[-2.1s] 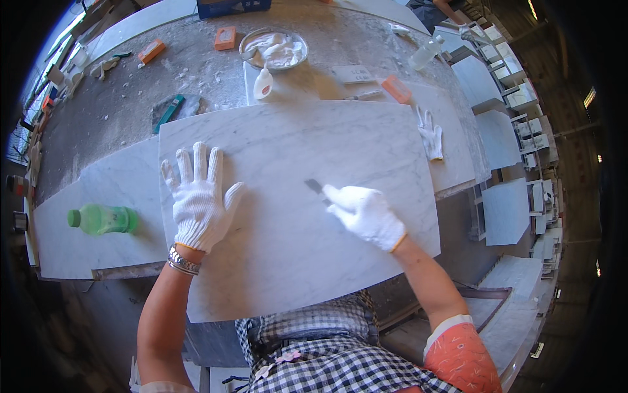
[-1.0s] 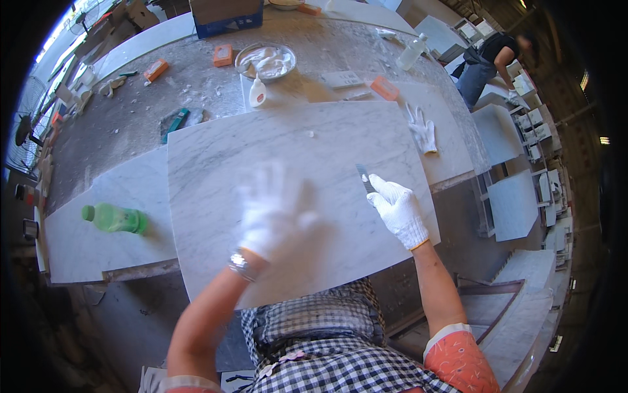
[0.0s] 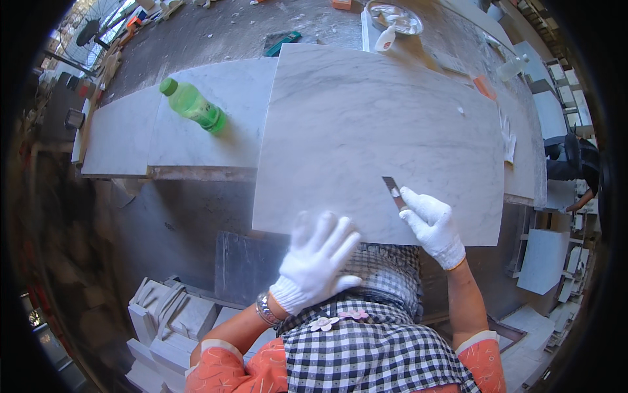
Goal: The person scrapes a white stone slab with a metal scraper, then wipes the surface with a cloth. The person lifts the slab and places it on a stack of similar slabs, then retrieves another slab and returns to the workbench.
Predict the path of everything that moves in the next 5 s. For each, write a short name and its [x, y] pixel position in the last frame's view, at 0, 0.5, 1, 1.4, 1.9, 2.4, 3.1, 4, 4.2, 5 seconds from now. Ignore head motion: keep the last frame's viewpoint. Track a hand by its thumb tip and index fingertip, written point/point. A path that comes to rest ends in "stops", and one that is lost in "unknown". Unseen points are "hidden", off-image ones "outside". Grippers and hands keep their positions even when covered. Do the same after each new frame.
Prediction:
flat metal scraper blade: [394, 192] [337, 223] [323, 222] [309, 219] [301, 219] [410, 184] [325, 190] [416, 54] [408, 44] [416, 63]
left hand: [339, 273]/[334, 226] [287, 238]/[266, 182] [290, 236]/[270, 182] [291, 234]/[269, 181] [289, 235]/[266, 182] [391, 320]/[406, 289] [279, 182]/[278, 152] [381, 62]/[366, 45] [377, 54]/[367, 44] [371, 50]/[360, 40]
right hand: [404, 215]/[405, 193] [350, 244]/[343, 220] [336, 245]/[332, 221] [326, 247]/[323, 222] [325, 237]/[323, 214] [407, 209]/[413, 185] [337, 199]/[329, 190] [426, 67]/[424, 62] [417, 53]/[415, 49] [428, 76]/[424, 72]

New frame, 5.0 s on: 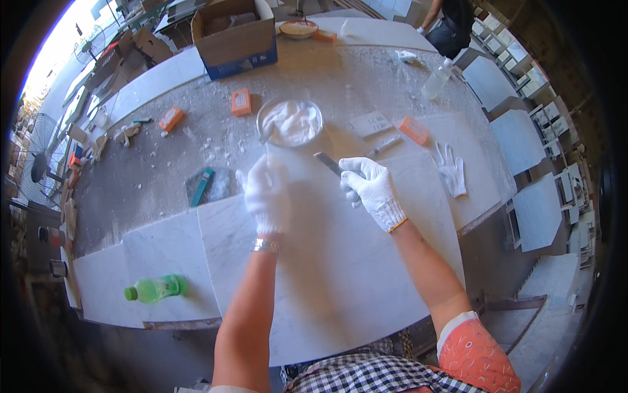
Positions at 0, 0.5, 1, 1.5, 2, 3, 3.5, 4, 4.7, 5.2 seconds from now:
flat metal scraper blade: [329, 163] [345, 232] [356, 238] [340, 235] [338, 236] [353, 234] [357, 232] [354, 250] [330, 161] [308, 140]
small white glue bottle with nozzle: [275, 172] [265, 257] [279, 282] [300, 269] [310, 263] [321, 249] [248, 273] [230, 281] [264, 230] [264, 229]
left hand: [280, 168]/[267, 159] [266, 261]/[254, 242] [279, 287]/[267, 267] [299, 278]/[289, 262] [306, 270]/[296, 260] [315, 259]/[300, 255] [250, 275]/[235, 256] [233, 278]/[225, 267] [267, 231]/[259, 220] [268, 228]/[259, 216]
right hand: [344, 175]/[340, 166] [361, 245]/[357, 233] [366, 253]/[366, 237] [350, 264]/[349, 245] [348, 266]/[348, 248] [360, 261]/[365, 242] [367, 257]/[371, 237] [357, 274]/[358, 252] [336, 182]/[341, 164] [316, 156]/[317, 141]

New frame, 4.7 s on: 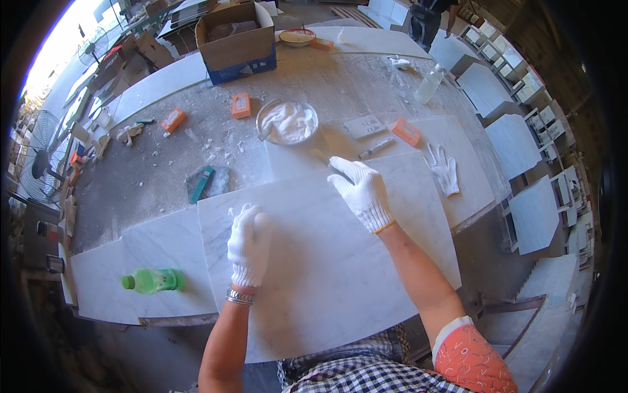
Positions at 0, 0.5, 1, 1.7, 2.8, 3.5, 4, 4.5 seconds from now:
flat metal scraper blade: [325, 159] [304, 140] [305, 140] [353, 251] [346, 258] [367, 253] stops
small white glue bottle with nozzle: [261, 222] [261, 222] [261, 221] [264, 228] [321, 277] [323, 266] [323, 264] [303, 264]
left hand: [264, 226]/[256, 215] [265, 223]/[257, 211] [265, 222]/[256, 211] [269, 233]/[261, 219] [321, 288]/[309, 279] [323, 276]/[307, 274] [324, 275]/[307, 273] [305, 270]/[297, 260]
right hand: [331, 179]/[336, 162] [312, 155]/[313, 142] [313, 155]/[313, 141] [364, 271]/[367, 253] [358, 283]/[359, 266] [373, 276]/[378, 259] stops

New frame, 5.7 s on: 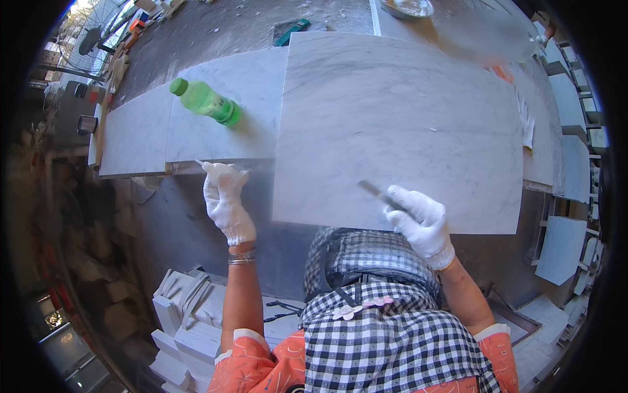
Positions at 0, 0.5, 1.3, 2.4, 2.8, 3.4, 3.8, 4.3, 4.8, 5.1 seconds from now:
flat metal scraper blade: [376, 193] [314, 220] [418, 30] [420, 42] [383, 163] [350, 209] [339, 215] [357, 209] [367, 197] [367, 196]
small white glue bottle with nozzle: [222, 173] [218, 182] [300, 149] [299, 145] [281, 188] [286, 236] [297, 239] [303, 239] [308, 236] [307, 235]
left hand: [224, 174]/[216, 166] [233, 180]/[223, 173] [309, 162]/[295, 146] [305, 158]/[295, 141] [287, 193]/[278, 178] [294, 241]/[287, 226] [305, 244]/[295, 230] [311, 245]/[299, 232] stops
right hand: [391, 213]/[390, 187] [337, 246]/[320, 233] [427, 49]/[429, 39] [431, 66]/[433, 50] [401, 190]/[400, 169] [368, 235]/[365, 218] [361, 244]/[357, 226] [373, 239]/[371, 220] [380, 227]/[382, 209] [378, 227]/[381, 209]

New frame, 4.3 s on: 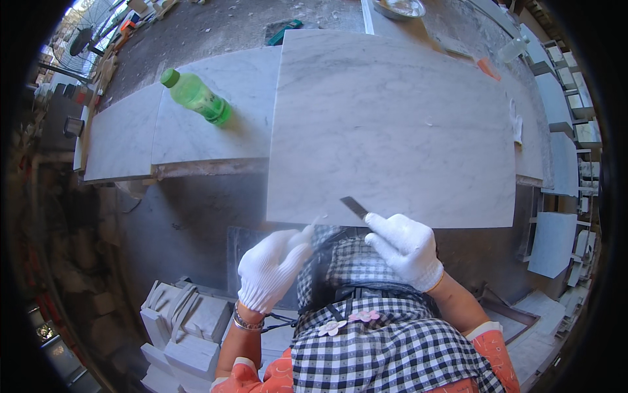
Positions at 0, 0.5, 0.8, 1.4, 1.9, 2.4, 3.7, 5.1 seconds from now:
flat metal scraper blade: [355, 207] [365, 194] [365, 194] [370, 191] [445, 150] [443, 153] [445, 148] [458, 152]
small white glue bottle with nozzle: [300, 241] [306, 236] [305, 235] [245, 203] [354, 51] [384, 28] [391, 25] [391, 25]
left hand: [308, 247]/[294, 234] [309, 245]/[298, 235] [306, 245]/[295, 235] [236, 212]/[232, 202] [348, 67]/[343, 51] [373, 43]/[361, 24] [411, 116]/[401, 75] [400, 131]/[390, 95]
right hand: [373, 238]/[370, 218] [379, 225]/[381, 206] [378, 225]/[380, 206] [386, 221]/[390, 200] [446, 175]/[455, 160] [444, 179]/[454, 163] [446, 176]/[456, 159] [454, 177]/[460, 162]

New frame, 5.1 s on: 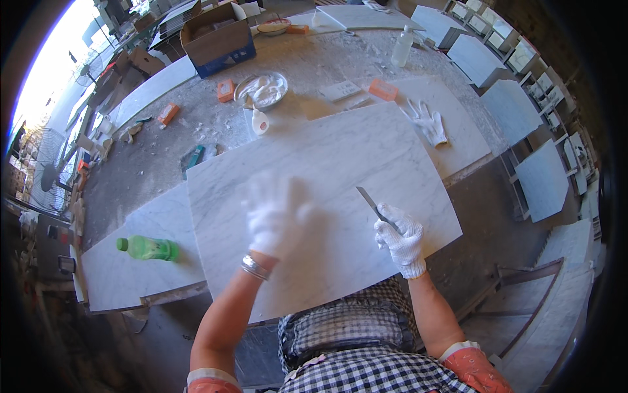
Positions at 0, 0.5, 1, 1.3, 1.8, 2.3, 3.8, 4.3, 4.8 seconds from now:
flat metal scraper blade: [370, 201] [401, 205] [348, 239] [396, 199] [346, 180] [311, 173] [323, 166] [293, 179] [369, 161]
left hand: [308, 213]/[287, 185] [382, 269]/[380, 250] [341, 232]/[342, 241] [287, 178]/[273, 163] [260, 189]/[237, 167] unknown
right hand: [376, 226]/[376, 208] [397, 227]/[400, 210] [365, 254]/[361, 227] [394, 222]/[392, 204] [357, 194]/[357, 184] [331, 185]/[324, 169] [331, 176]/[321, 164] [316, 184]/[307, 173] [377, 178]/[375, 162]

